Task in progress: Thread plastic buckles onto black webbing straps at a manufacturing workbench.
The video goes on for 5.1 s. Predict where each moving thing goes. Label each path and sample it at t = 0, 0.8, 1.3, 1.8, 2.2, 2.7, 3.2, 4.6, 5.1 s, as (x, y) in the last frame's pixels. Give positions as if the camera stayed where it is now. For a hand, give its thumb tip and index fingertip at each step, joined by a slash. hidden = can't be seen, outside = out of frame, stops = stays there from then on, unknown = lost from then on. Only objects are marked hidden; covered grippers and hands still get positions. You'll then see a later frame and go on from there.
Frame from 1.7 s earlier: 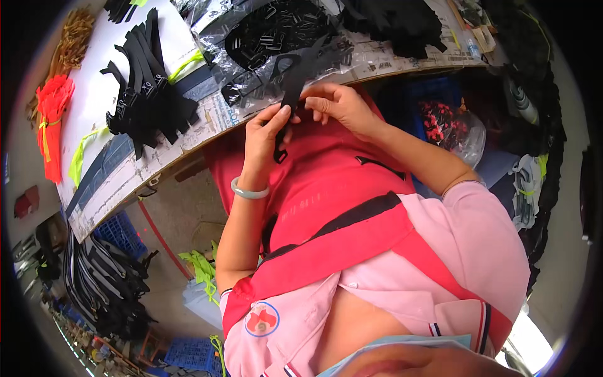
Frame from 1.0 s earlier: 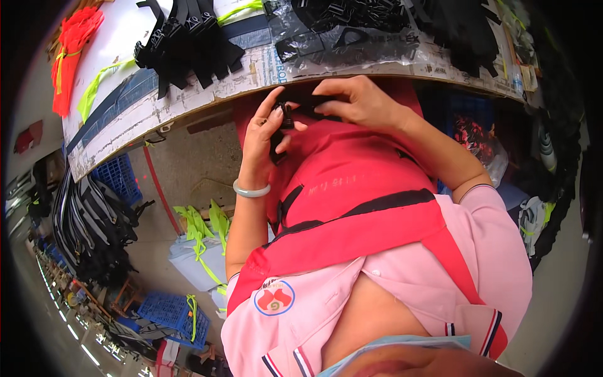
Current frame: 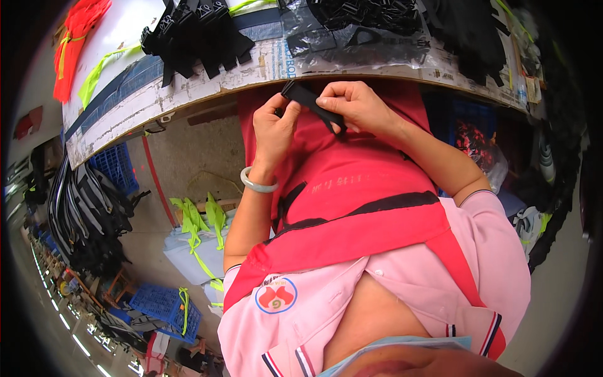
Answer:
black webbing strap: (317, 106) (366, 65) (333, 117) (274, 129) (151, 6) hidden hidden hidden hidden
black plastic buckle: (287, 90) (282, 83) (284, 78) (266, 117) (130, 37) hidden hidden hidden hidden
handful of black plastic buckles: hidden (279, 133) (229, 116) (177, 101) (141, 92) (251, 95) hidden hidden hidden
black webbing strap: hidden hidden hidden hidden hidden hidden hidden (346, 59) (326, 105)
black plastic buckle: hidden hidden hidden hidden hidden hidden (307, 97) (296, 97) (297, 70)
left hand: (298, 102)/(302, 105) (281, 86)/(285, 92) (282, 85)/(282, 85) (257, 123)/(263, 114) (127, 50)/(137, 46) (232, 66)/(238, 57) (306, 107)/(304, 102) (298, 103)/(291, 96) (297, 84)/(298, 77)
right hand: (322, 102)/(324, 110) (445, 15)/(429, 9) (315, 96)/(321, 106) (267, 52)/(272, 54) outside (254, 109)/(254, 115) (318, 98)/(313, 86) (469, 9)/(458, 10) (322, 88)/(316, 93)

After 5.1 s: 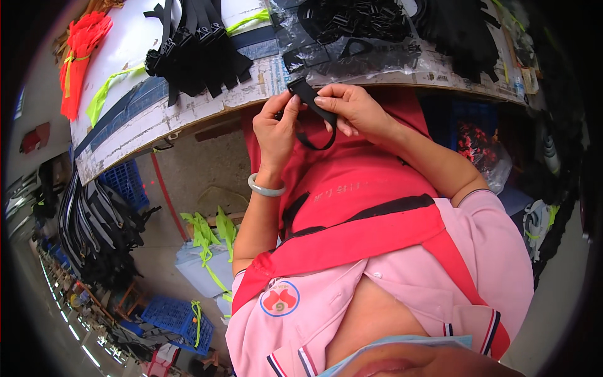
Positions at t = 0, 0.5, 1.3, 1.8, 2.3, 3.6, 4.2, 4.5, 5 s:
black webbing strap: (325, 118) (304, 93) (377, 107) (336, 128) (252, 64) hidden hidden hidden hidden
black plastic buckle: (295, 85) (295, 96) (281, 95) (293, 94) (224, 168) hidden hidden hidden hidden
black webbing strap: hidden hidden hidden hidden hidden hidden hidden (406, 24) (377, 57)
black plastic buckle: hidden hidden hidden hidden hidden (280, 95) (299, 99) (323, 86) (322, 128)
left hand: (296, 99)/(296, 91) (296, 95)/(303, 97) (281, 97)/(283, 101) (295, 101)/(291, 95) (219, 156)/(228, 149) (289, 99)/(294, 91) (305, 105)/(309, 99) (326, 93)/(337, 90) (321, 133)/(321, 132)
right hand: (320, 101)/(314, 106) (322, 91)/(317, 88) (382, 41)/(375, 50) (308, 98)/(312, 106) outside (308, 98)/(304, 101) (460, 34)/(460, 22) (401, 70)/(397, 61) (363, 78)/(351, 81)

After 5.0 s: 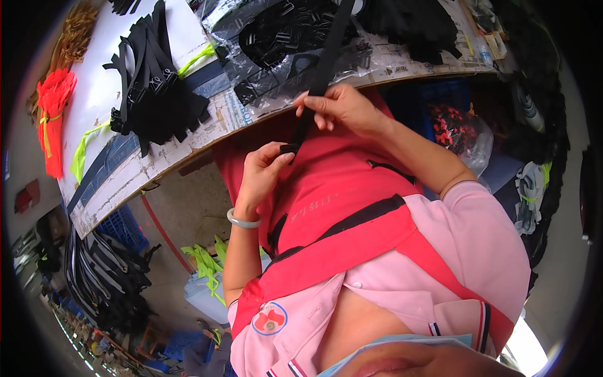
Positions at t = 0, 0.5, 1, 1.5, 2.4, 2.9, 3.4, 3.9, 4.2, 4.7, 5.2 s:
black webbing strap: (326, 66) (313, 171) (275, 137) (274, 101) (286, 154) (132, 128) hidden hidden hidden hidden hidden
black plastic buckle: (287, 149) (249, 123) (263, 128) (230, 131) (252, 130) (122, 187) (122, 122) hidden hidden hidden hidden
left hand: (288, 154)/(288, 153) (254, 133)/(259, 127) (260, 136)/(256, 123) (232, 135)/(238, 134) (251, 141)/(248, 132) (124, 189)/(127, 174) (121, 132)/(122, 125) (255, 66)/(249, 55) (317, 44)/(295, 29) (296, 23)/(290, 24) (252, 79)/(264, 71)
right hand: (314, 92)/(303, 98) (278, 126)/(280, 131) (266, 120)/(264, 122) outside (257, 123)/(262, 132) outside (239, 125)/(236, 129) (272, 146)/(267, 149) (283, 152)/(277, 155) (284, 154)/(280, 157) (288, 94)/(281, 90)

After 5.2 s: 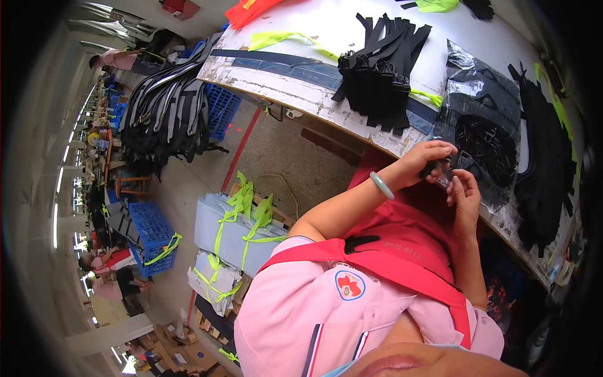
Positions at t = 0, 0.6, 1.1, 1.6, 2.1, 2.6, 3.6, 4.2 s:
handful of black plastic buckles: (432, 170) (408, 200) (396, 199) (400, 195) (397, 209) (401, 209) hidden hidden
black webbing strap: hidden hidden hidden hidden hidden hidden (457, 176) (430, 156)
black plastic buckle: hidden hidden hidden (413, 174) (417, 195) (422, 198) (414, 191) (391, 154)
left hand: (449, 150)/(455, 153) (418, 178)/(430, 181) (403, 174)/(413, 182) (410, 178)/(416, 182) (411, 195)/(417, 199) (417, 195)/(419, 201) (411, 199)/(413, 192) (385, 164)/(386, 156)
right hand: (453, 180)/(451, 173) (443, 179)/(437, 178) (427, 191)/(419, 189) (432, 197)/(430, 196) (543, 204)/(547, 197) (549, 195)/(555, 193) (505, 162)/(498, 155) (434, 161)/(428, 158)

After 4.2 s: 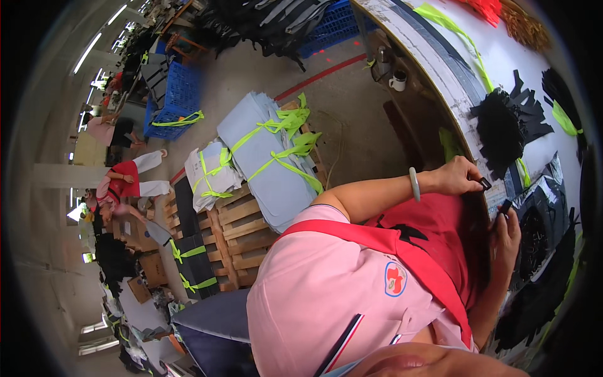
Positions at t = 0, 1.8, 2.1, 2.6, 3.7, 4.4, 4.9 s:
handful of black plastic buckles: hidden hidden hidden hidden (463, 178) (454, 193) (462, 220)
black webbing strap: (504, 209) (487, 247) (470, 237) (462, 228) hidden hidden hidden
black plastic buckle: (484, 184) (474, 187) (477, 192) (478, 197) hidden hidden hidden
black plastic buckle: hidden hidden hidden hidden hidden (477, 200) (480, 216)
left hand: (477, 188)/(478, 182) (476, 189)/(471, 191) (477, 196)/(473, 195) (472, 199)/(476, 198) (485, 159)/(483, 175) (479, 177)/(474, 196) (479, 222)/(485, 222)
right hand: (504, 215)/(501, 209) (520, 229)/(516, 228) (479, 213)/(475, 218) (482, 206)/(475, 208) (474, 191)/(475, 184) (483, 212)/(484, 205) (482, 227)/(478, 213)

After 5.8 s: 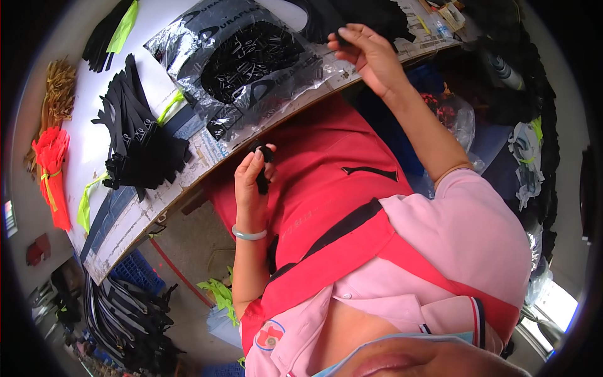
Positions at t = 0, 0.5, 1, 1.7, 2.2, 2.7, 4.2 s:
handful of black plastic buckles: (262, 182) hidden hidden hidden hidden hidden (115, 213)
black webbing strap: (334, 28) (273, 90) (274, 167) (234, 148) (253, 138) (271, 174) (102, 158)
black plastic buckle: (265, 153) (280, 162) (229, 157) (234, 160) (216, 167) (223, 161) (95, 180)
left hand: (258, 152)/(269, 147) (279, 160)/(277, 155) (233, 163)/(237, 158) (235, 167)/(227, 157) (214, 170)/(221, 169) (224, 167)/(222, 163) (97, 188)/(99, 176)
right hand: (346, 30)/(339, 29) (273, 130)/(271, 138) (256, 150)/(261, 155) (242, 149)/(237, 144) (257, 5)/(248, 18) (242, 164)/(249, 168) (89, 88)/(97, 84)

